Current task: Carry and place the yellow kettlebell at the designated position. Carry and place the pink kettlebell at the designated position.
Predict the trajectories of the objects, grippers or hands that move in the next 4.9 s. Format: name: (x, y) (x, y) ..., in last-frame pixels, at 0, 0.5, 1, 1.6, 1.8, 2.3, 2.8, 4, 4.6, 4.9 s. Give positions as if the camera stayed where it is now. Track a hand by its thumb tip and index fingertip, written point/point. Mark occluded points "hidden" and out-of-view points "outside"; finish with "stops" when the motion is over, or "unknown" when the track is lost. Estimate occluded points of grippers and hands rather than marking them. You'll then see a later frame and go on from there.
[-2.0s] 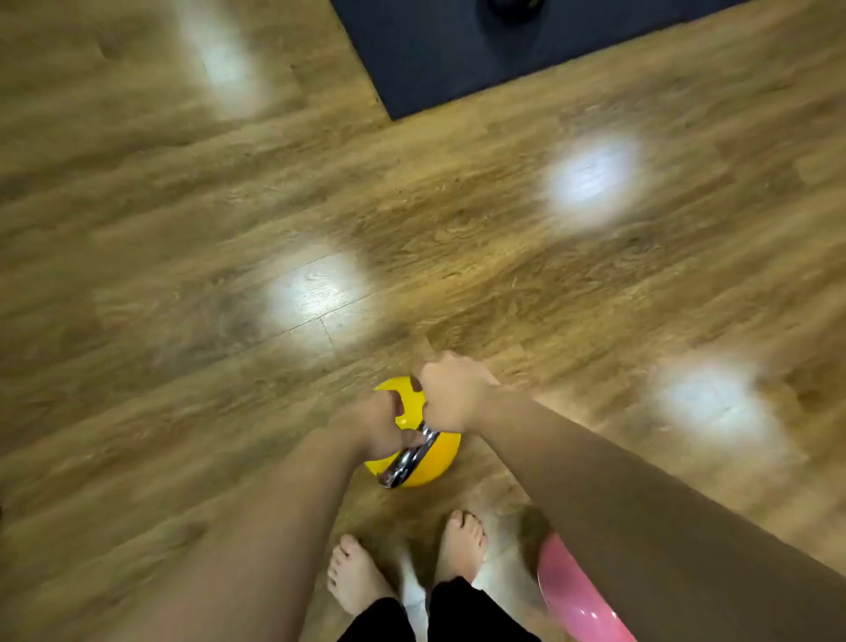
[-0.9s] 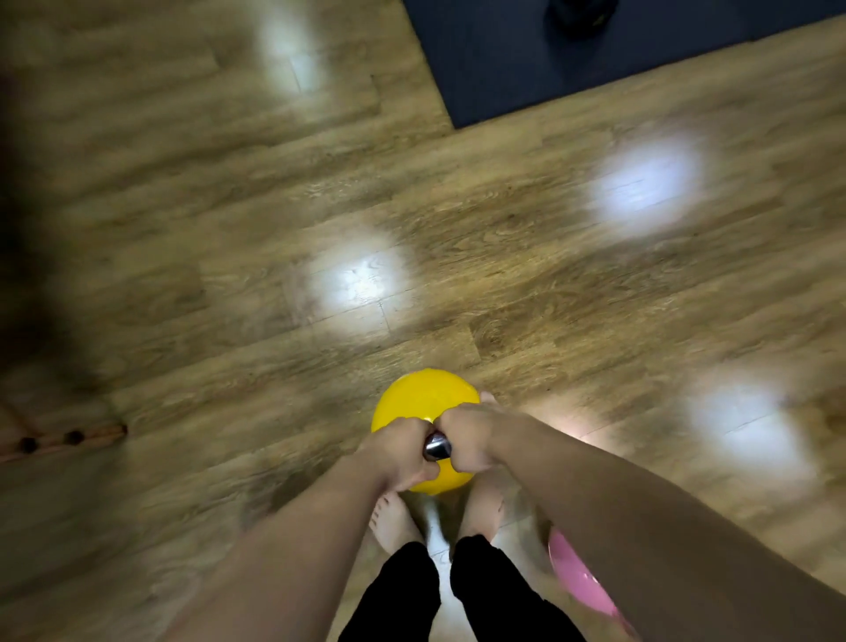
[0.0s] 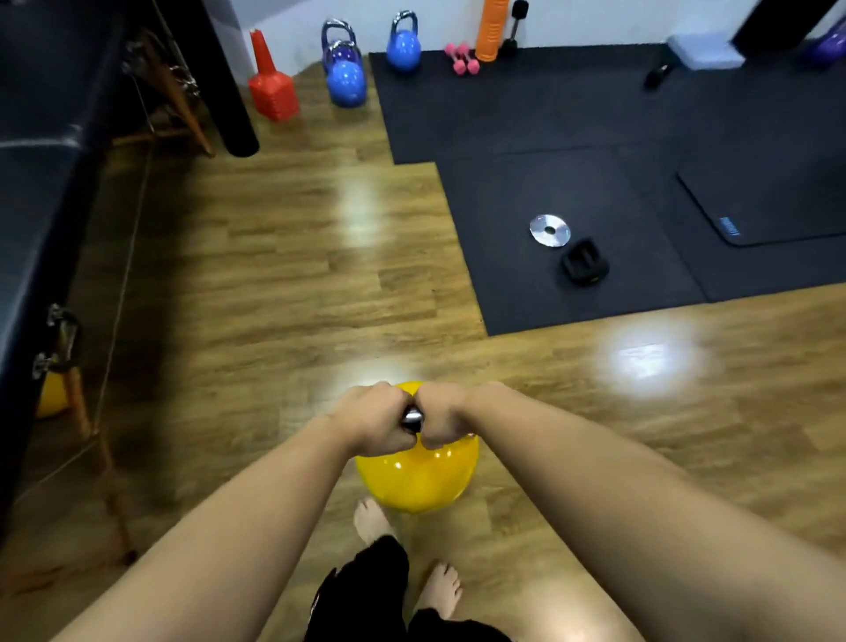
yellow kettlebell: (418, 457) (351, 299) (309, 166) (294, 67) (296, 46) (315, 30) (337, 55) outside hidden hidden
left hand: (410, 431)/(405, 423) (344, 275)/(336, 270) (299, 144)/(291, 140) (284, 46)/(281, 49) (287, 27)/(288, 32) (306, 7)/(305, 11) (332, 42)/(335, 48) outside outside outside
right hand: (433, 437)/(432, 431) (362, 286)/(361, 285) (317, 157)/(317, 158) (301, 59)/(301, 58) (304, 38)/(303, 32) (320, 21)/(319, 20) (342, 45)/(340, 49) outside outside outside

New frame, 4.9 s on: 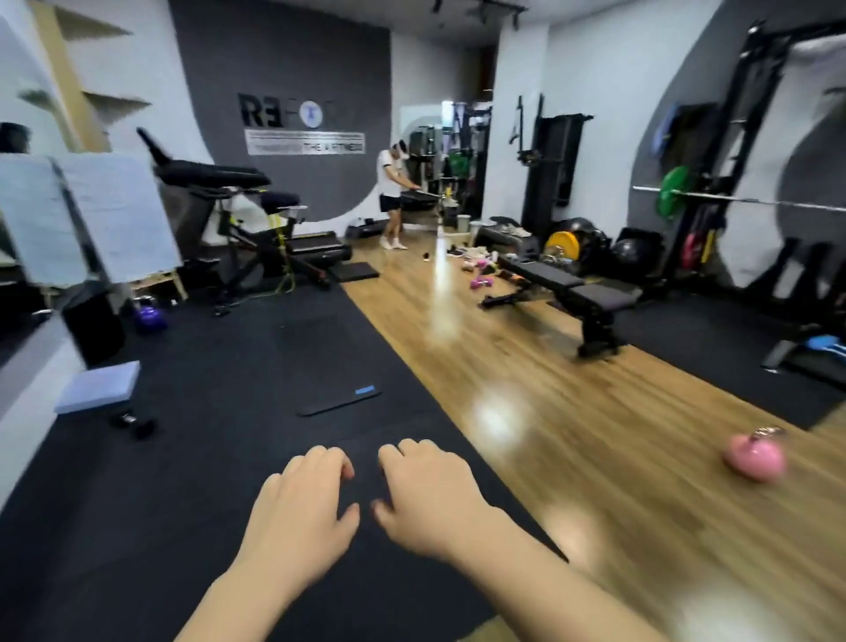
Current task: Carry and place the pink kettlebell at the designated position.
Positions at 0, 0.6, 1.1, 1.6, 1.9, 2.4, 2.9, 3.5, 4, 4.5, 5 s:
left hand: (362, 497)/(352, 475) (713, 387)/(706, 366) (722, 322)/(721, 306) (753, 291)/(754, 280) (747, 269)/(746, 260) (756, 241)/(762, 233) (804, 248)/(815, 242) outside outside outside (799, 427)/(804, 436)
right hand: (369, 491)/(387, 466) (715, 383)/(724, 371) (720, 319)/(732, 311) (751, 290)/(763, 284) (745, 265)/(757, 259) (756, 241)/(766, 235) (806, 248)/(818, 244) outside outside outside (800, 427)/(806, 438)

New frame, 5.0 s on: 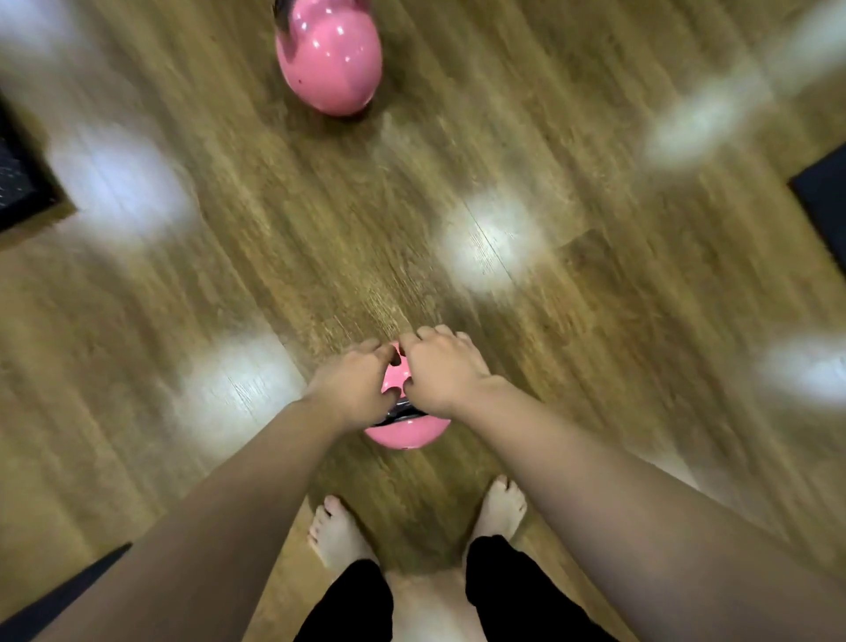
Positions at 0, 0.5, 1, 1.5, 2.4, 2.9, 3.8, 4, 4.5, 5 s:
pink kettlebell: (404, 408) (402, 394) (412, 432) hidden hidden outside outside outside outside outside
left hand: (396, 390)/(393, 363) (407, 439)/(406, 430) (415, 482)/(395, 466) unknown
right hand: (408, 380)/(404, 346) (408, 427)/(411, 417) (427, 495)/(437, 462) unknown

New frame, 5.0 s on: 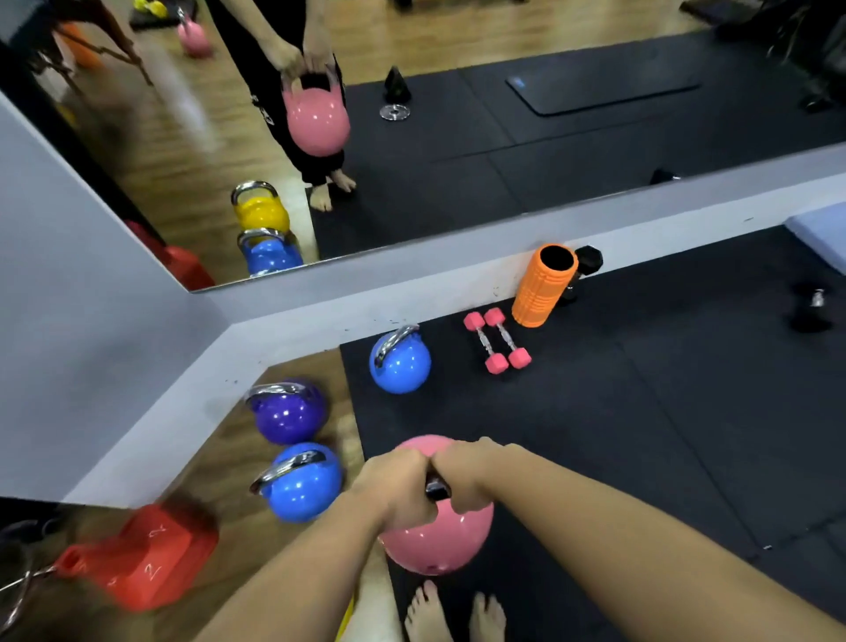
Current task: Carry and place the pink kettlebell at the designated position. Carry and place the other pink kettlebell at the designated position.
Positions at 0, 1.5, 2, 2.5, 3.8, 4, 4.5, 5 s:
pink kettlebell: (434, 516) (428, 439) stops
left hand: (422, 503)/(420, 490) (446, 355)/(440, 329) (689, 248)/(711, 168) unknown
right hand: (458, 495)/(447, 486) (449, 350)/(444, 322) (713, 227)/(728, 158) unknown

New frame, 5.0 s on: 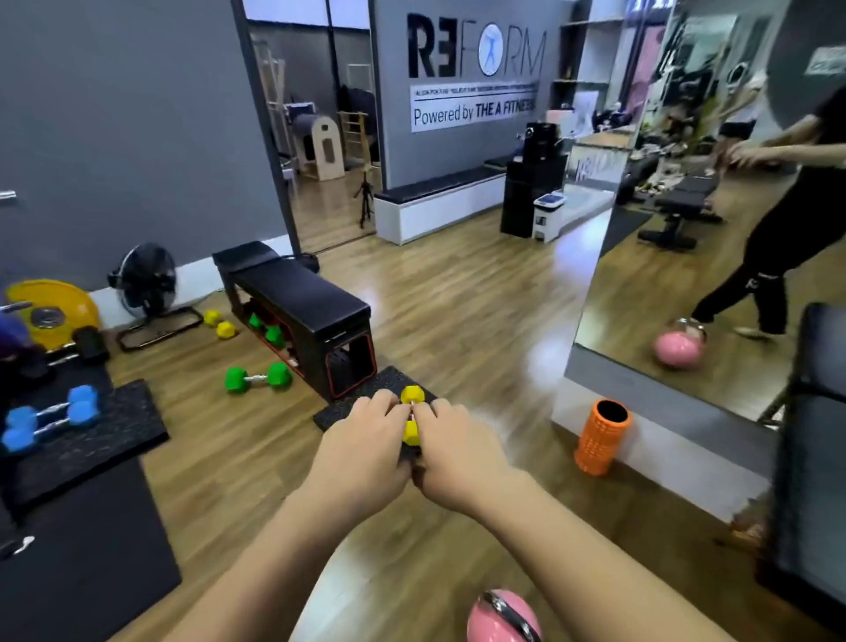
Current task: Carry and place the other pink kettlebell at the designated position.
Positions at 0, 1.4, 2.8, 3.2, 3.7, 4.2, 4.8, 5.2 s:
pink kettlebell: (504, 619) (504, 619) (537, 634) outside outside hidden hidden hidden
left hand: (408, 451)/(411, 410) (555, 548)/(568, 533) (545, 614)/(544, 606) outside outside unknown
right hand: (410, 457)/(416, 413) (560, 555)/(572, 536) (556, 641)/(561, 631) outside outside unknown

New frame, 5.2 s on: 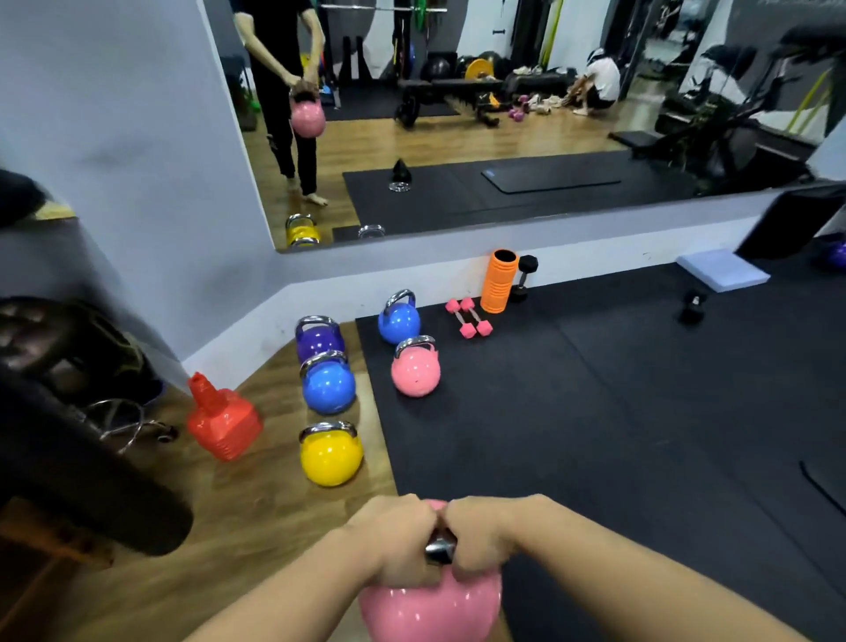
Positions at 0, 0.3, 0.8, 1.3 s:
pink kettlebell: (431, 593) (439, 442) (439, 377) (433, 397)
left hand: (436, 567)/(428, 540) (438, 425)/(433, 417) (437, 375)/(438, 373) (434, 400)/(434, 399)
right hand: (462, 557)/(455, 546) (458, 430)/(449, 428) (452, 373)/(447, 374) (446, 395)/(440, 395)

